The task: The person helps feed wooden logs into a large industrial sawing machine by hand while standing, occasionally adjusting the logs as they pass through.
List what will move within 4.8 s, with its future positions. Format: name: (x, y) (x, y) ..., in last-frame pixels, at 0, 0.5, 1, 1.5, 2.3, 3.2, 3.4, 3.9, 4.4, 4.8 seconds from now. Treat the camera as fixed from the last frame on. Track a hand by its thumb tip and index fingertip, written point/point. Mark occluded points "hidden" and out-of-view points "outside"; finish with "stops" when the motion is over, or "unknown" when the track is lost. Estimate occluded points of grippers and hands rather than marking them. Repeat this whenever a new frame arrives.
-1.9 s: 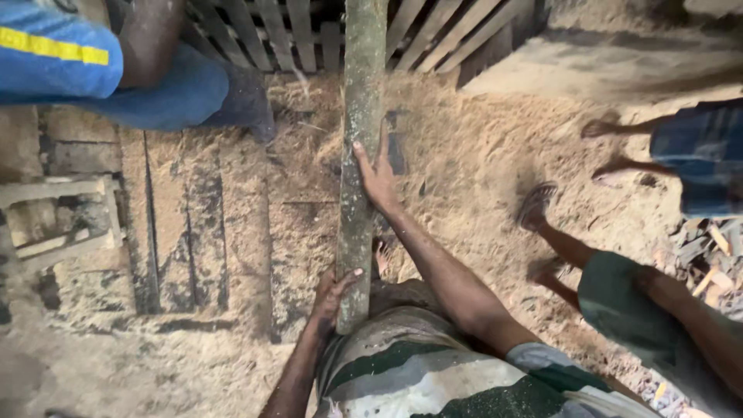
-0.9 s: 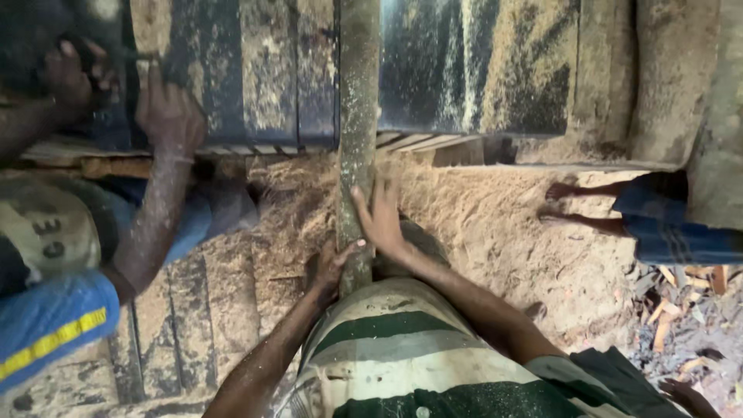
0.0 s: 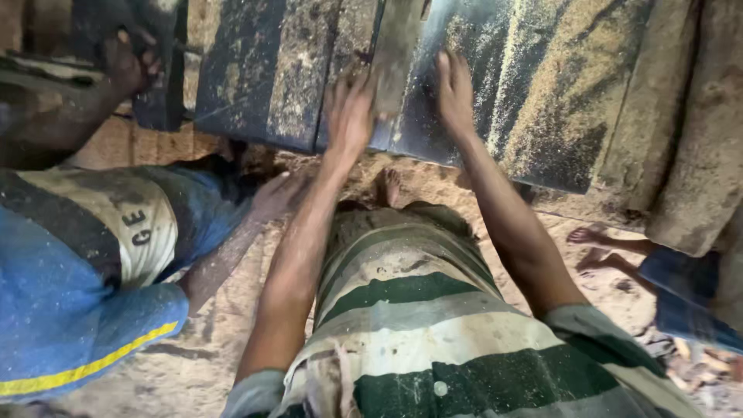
pale gray-brown log: (704, 134) (704, 134) (654, 215) (616, 193) (542, 127) (491, 288) (490, 311) (488, 304) (490, 279) (488, 281)
left hand: (373, 101)/(373, 66) (394, 216)/(397, 202) (304, 287)/(291, 271) (326, 297)/(316, 282) (509, 202)/(501, 160) (448, 315)/(420, 286) (447, 355)/(433, 317) (456, 343)/(440, 307) (459, 322)/(447, 297) (468, 320)/(453, 300)
right hand: (444, 61)/(451, 50) (508, 287)/(505, 275) (607, 188)/(652, 188) (593, 149)/(621, 114) (499, 158)/(580, 103) (444, 306)/(465, 239) (442, 336)/(478, 279) (451, 336)/(475, 280) (460, 321)/(480, 272) (468, 317)/(483, 271)

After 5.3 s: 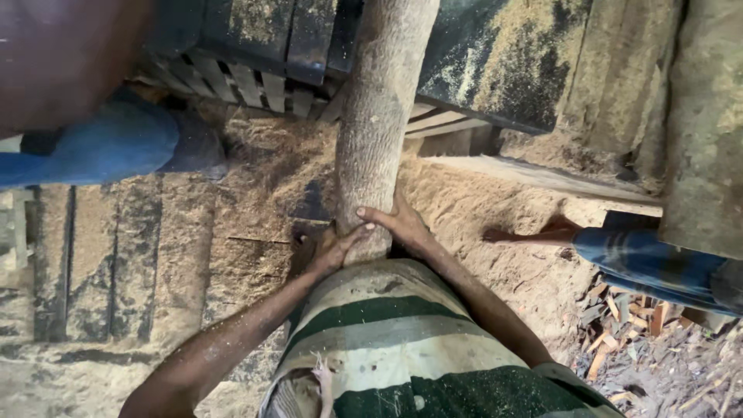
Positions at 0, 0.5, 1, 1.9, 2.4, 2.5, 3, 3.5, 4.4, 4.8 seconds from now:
pale gray-brown log: (378, 128) (382, 120) (388, 111) (392, 89) (397, 82) (397, 75) (398, 37) (406, 17) outside outside
left hand: (366, 237)/(364, 228) (373, 225)/(367, 213) (373, 214)/(375, 201) (378, 183)/(375, 182) (366, 188)/(387, 149) (359, 188)/(381, 149) (400, 105)/(365, 96) (406, 85)/(356, 63) (228, 287)/(227, 292) (207, 320)/(207, 323)
right hand: (364, 214)/(382, 180) (368, 207)/(388, 168) (372, 198)/(406, 154) (377, 168)/(402, 140) (383, 135)/(409, 109) (387, 125)/(417, 101) (413, 77)/(421, 66) (433, 39)/(432, 26) outside (402, 90)/(398, 80)

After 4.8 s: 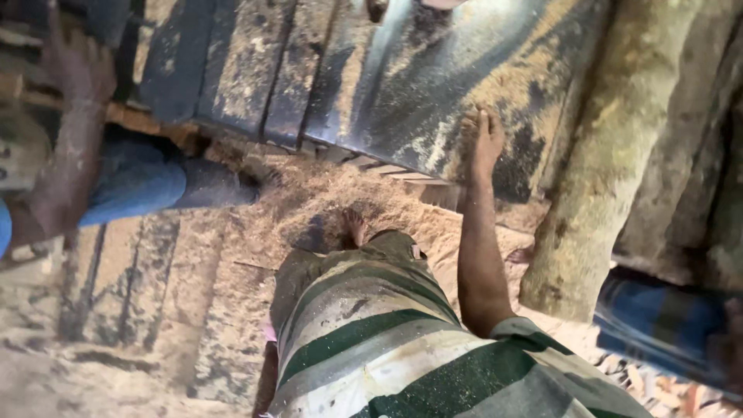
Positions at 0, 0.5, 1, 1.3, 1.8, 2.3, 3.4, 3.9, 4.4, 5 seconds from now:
pale gray-brown log: (442, 36) (372, 78) (320, 63) (336, 154) (363, 198) (368, 193) (350, 176) (348, 157) (354, 140) (339, 131)
left hand: (295, 305)/(292, 309) (217, 208)/(212, 205) (267, 70)/(256, 81) (282, 225)/(263, 184) (340, 308)/(328, 275) (344, 287)/(337, 270) (333, 258)/(327, 237) (342, 219)/(310, 181) (353, 174)/(324, 144) (323, 207)/(311, 167)
right hand: (483, 113)/(479, 106) (411, 98)/(449, 89) (321, 83)/(321, 84) (321, 210)/(326, 197) (354, 241)/(382, 219) (361, 223)/(390, 201) (352, 198)/(380, 179) (356, 173)/(380, 157) (362, 134)/(388, 121) (353, 172)/(366, 150)

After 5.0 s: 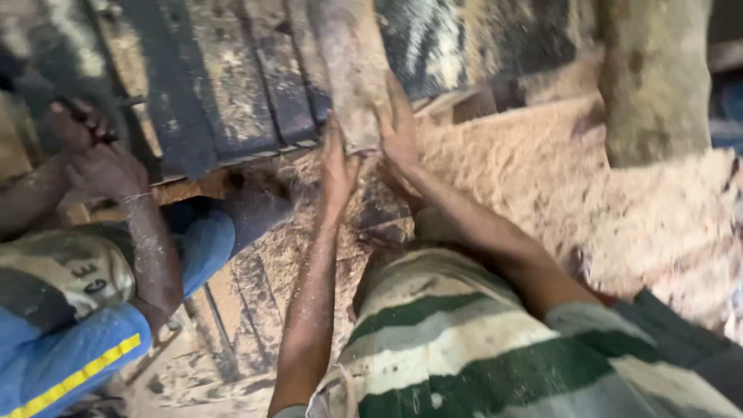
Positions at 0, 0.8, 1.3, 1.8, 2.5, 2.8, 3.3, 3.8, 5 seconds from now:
pale gray-brown log: (352, 70) (366, 42) hidden hidden (409, 42) (366, 101) (382, 154) (385, 152) (376, 136)
left hand: (362, 151)/(335, 115) (363, 59)/(334, 26) (375, 227)/(371, 222) (352, 287)/(355, 293) (302, 226)/(290, 221) (337, 169)/(346, 169) (358, 255)/(380, 256) (356, 246)/(376, 248) (352, 218)/(380, 216)
right hand: (374, 103)/(384, 78) (389, 13)/(395, 3) unknown

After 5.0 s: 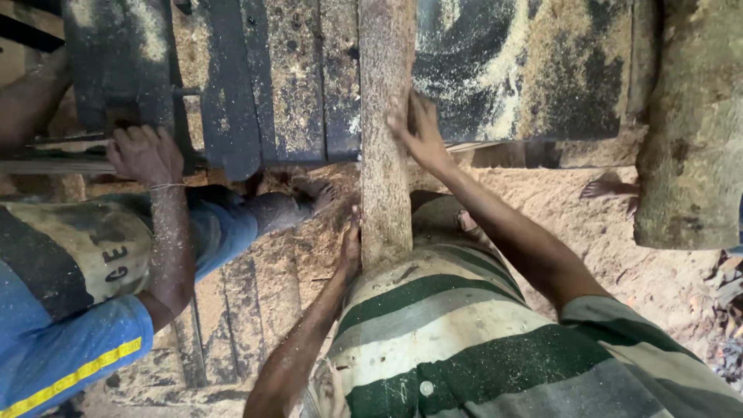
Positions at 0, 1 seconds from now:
pale gray-brown log: (385, 130) (376, 58)
left hand: (353, 212)/(379, 214) (353, 155)/(348, 130)
right hand: (393, 120)/(417, 89) (379, 71)/(400, 27)

